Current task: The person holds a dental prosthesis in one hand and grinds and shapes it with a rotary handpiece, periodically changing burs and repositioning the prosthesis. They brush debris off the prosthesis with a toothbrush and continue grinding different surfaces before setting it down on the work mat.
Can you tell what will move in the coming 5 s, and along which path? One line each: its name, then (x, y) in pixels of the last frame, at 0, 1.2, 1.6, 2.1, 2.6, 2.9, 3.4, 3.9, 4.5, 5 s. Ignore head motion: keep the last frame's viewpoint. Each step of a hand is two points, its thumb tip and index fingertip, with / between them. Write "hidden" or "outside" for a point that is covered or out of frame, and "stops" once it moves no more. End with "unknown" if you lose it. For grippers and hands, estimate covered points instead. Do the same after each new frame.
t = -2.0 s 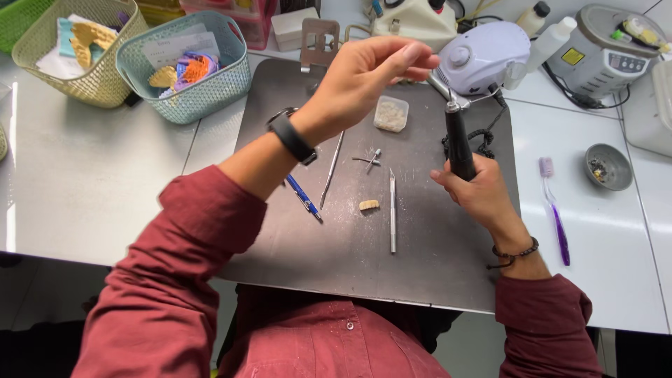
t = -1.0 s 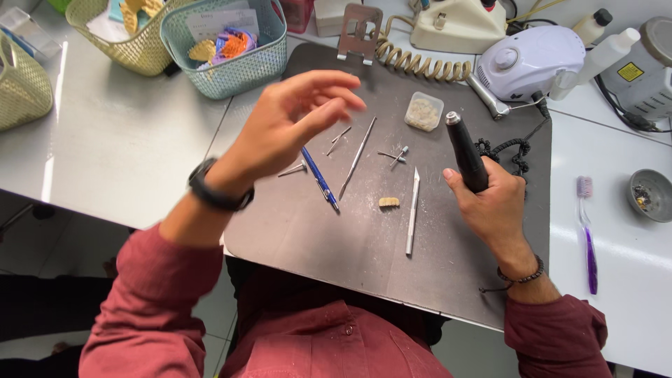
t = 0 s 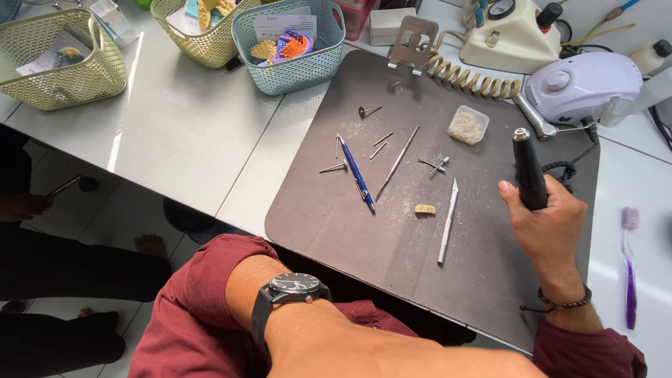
black rotary handpiece: (530, 173) (563, 175) (527, 166) (506, 166) (497, 172) (487, 174) (485, 200) (475, 201) (468, 170) (451, 186)
ivory dental bridge prosthesis: (425, 209) (425, 209) (425, 209) (425, 209) (425, 209) (428, 207) (435, 196) (432, 199) (411, 193) (396, 187)
left hand: outside/(482, 366) (337, 120)/(340, 100) (369, 145)/(374, 132) (365, 145)/(366, 132) (403, 175)/(411, 161) (419, 214)/(430, 205) (422, 203)/(430, 185) (422, 197)/(419, 189) (408, 195)/(409, 186) (414, 201)/(424, 174)
right hand: (504, 184)/(519, 198) (527, 179)/(541, 182) (502, 175)/(509, 176) (485, 175)/(494, 175) (480, 184)/(491, 186) (471, 187)/(482, 188) (437, 217)/(468, 204) (436, 210)/(457, 201) (451, 184)/(463, 180) (436, 197)/(450, 188)

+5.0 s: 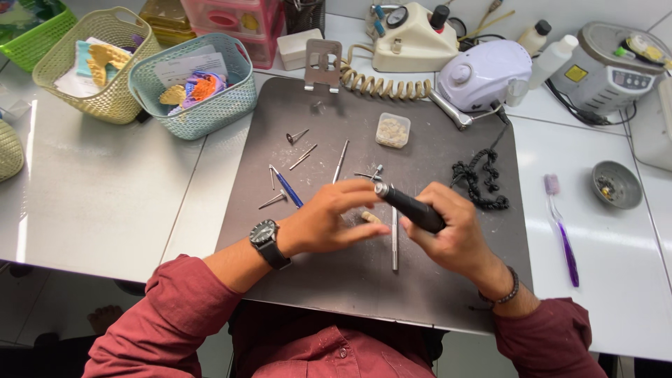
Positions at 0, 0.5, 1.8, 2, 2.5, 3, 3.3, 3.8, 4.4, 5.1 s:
black rotary handpiece: (413, 209) (395, 287) (436, 258) (434, 259) (407, 206) (405, 204) (408, 204) (401, 202) (396, 201) (394, 204)
thin metal grinding bur: (299, 162) (299, 162) hidden hidden (360, 179) (364, 182) (366, 183) (373, 163) (376, 149) (376, 145)
left hand: (383, 232)/(386, 204) (388, 283)/(410, 269) (302, 147)/(299, 146) (311, 138)/(310, 139) (346, 170)/(353, 166) (348, 172)/(355, 167) (351, 178)/(356, 171) (372, 205)/(387, 181) (375, 206)/(395, 188) (374, 199)/(393, 191)
right hand: (402, 221)/(413, 211) (376, 239)/(393, 235) (413, 202)/(426, 216) (413, 208)/(427, 222) (399, 203)/(414, 214) (397, 204)/(412, 214) (397, 204)/(412, 216) (384, 228)/(399, 235) (389, 235)/(395, 244) (393, 212)/(382, 245)

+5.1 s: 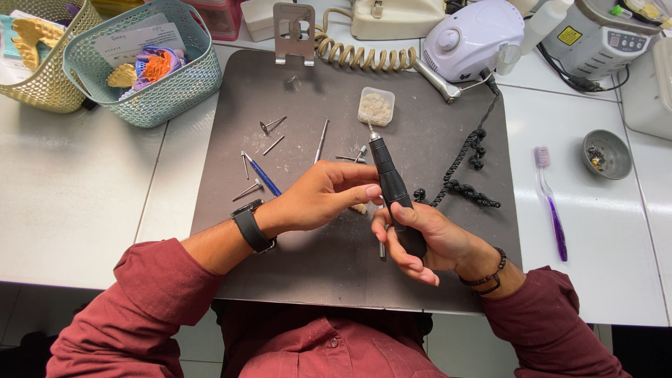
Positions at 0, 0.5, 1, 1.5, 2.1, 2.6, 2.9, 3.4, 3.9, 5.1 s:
black rotary handpiece: (396, 194) (395, 226) (393, 242) (423, 204) (515, 179) (514, 215) (480, 260) (486, 263) (475, 268) (473, 272)
ivory dental bridge prosthesis: (359, 209) (359, 209) (359, 209) (359, 209) (371, 199) (372, 198) (379, 192) (381, 193) (379, 195) (374, 198)
thin metal grinding bur: (371, 127) (380, 204) (361, 322) (394, 273) (433, 170) (412, 187) (391, 198) (391, 202) (386, 203) (382, 205)
left hand: (374, 191)/(393, 179) (390, 248)/(403, 218) (375, 258)/(397, 252) (376, 222)/(404, 213) (361, 202)/(376, 189) (360, 205)/(366, 188) (365, 206)/(367, 196) (368, 205)/(382, 185) (367, 212)/(381, 189) (364, 212)/(376, 191)
right hand: (395, 202)/(384, 238) (371, 248)/(375, 233) (375, 196)/(422, 161) (435, 167)/(410, 202) (491, 176)/(483, 159) (433, 204)/(445, 189) (404, 221)/(414, 203) (402, 224)/(414, 206) (395, 223)/(406, 206) (395, 225)/(403, 209)

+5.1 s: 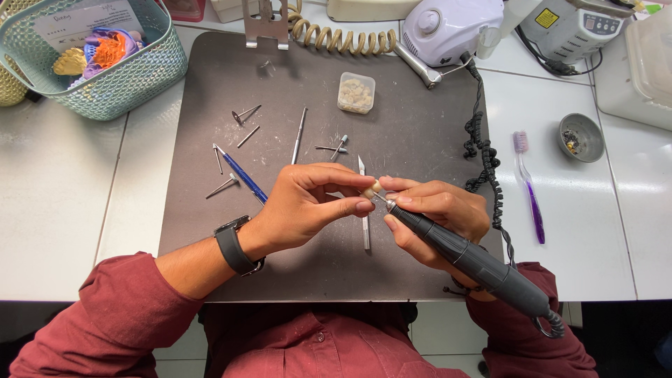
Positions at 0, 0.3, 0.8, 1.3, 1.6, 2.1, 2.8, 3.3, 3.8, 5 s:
black rotary handpiece: (469, 258) (471, 258) (480, 260) (483, 246) (458, 250) (447, 265) (449, 264) (451, 261) (451, 259) (445, 260)
ivory dental bridge prosthesis: (372, 190) (371, 190) (368, 192) (354, 191) (360, 187) (364, 181) stops
thin metal grinding bur: (380, 197) (379, 197) (379, 203) (389, 191) (375, 188) (371, 195) (370, 195) stops
left hand: (362, 204)/(373, 183) (362, 206)/(371, 182) (359, 206)/(369, 180) (353, 200)/(348, 188) (352, 197)/(359, 181) stops
right hand: (392, 216)/(402, 201) (391, 216)/(400, 200) (395, 217)/(403, 205) (403, 209)/(413, 195) (384, 210)/(395, 193) (379, 211)/(391, 199) (375, 212)/(387, 198) stops

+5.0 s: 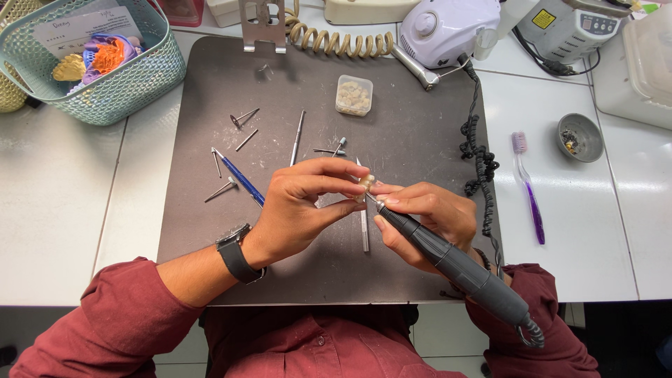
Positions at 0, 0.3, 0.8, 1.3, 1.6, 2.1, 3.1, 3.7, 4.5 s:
left hand: (359, 205)/(365, 187) (358, 206)/(363, 190) (358, 205)/(363, 193) (357, 204)/(363, 192) (356, 204)/(361, 192) (357, 206)/(360, 192) (357, 203)/(359, 195) (356, 202)/(360, 193) (351, 185)/(364, 176)

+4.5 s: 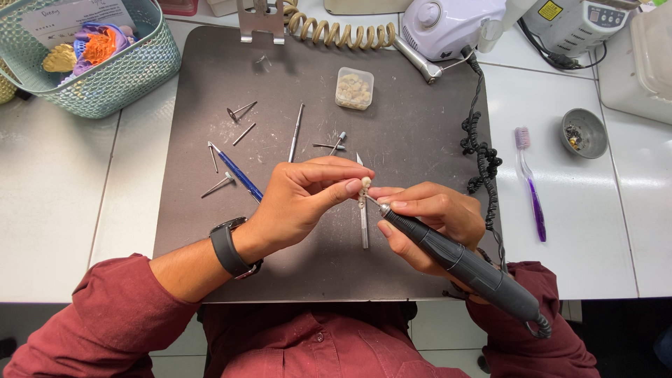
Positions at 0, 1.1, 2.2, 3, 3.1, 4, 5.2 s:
black rotary handpiece: (462, 262) (466, 264) (406, 174) (446, 209) stops
thin metal grinding bur: (373, 201) (373, 195) (428, 231) (442, 248) stops
purple toothbrush: (532, 185) (532, 185) (532, 185) (553, 187) (569, 156) (468, 205) (462, 200)
left hand: (355, 186)/(367, 176) (357, 185)/(366, 177) (339, 182)/(358, 171) (355, 223)/(364, 183) (355, 221)/(363, 179) (355, 202)/(361, 181) (354, 203)/(358, 190)
right hand: (384, 222)/(395, 205) (383, 216)/(392, 200) (393, 177)/(413, 142) (546, 149)/(552, 148) (557, 130)/(552, 125) (414, 189)/(412, 173) (409, 193)/(408, 181)

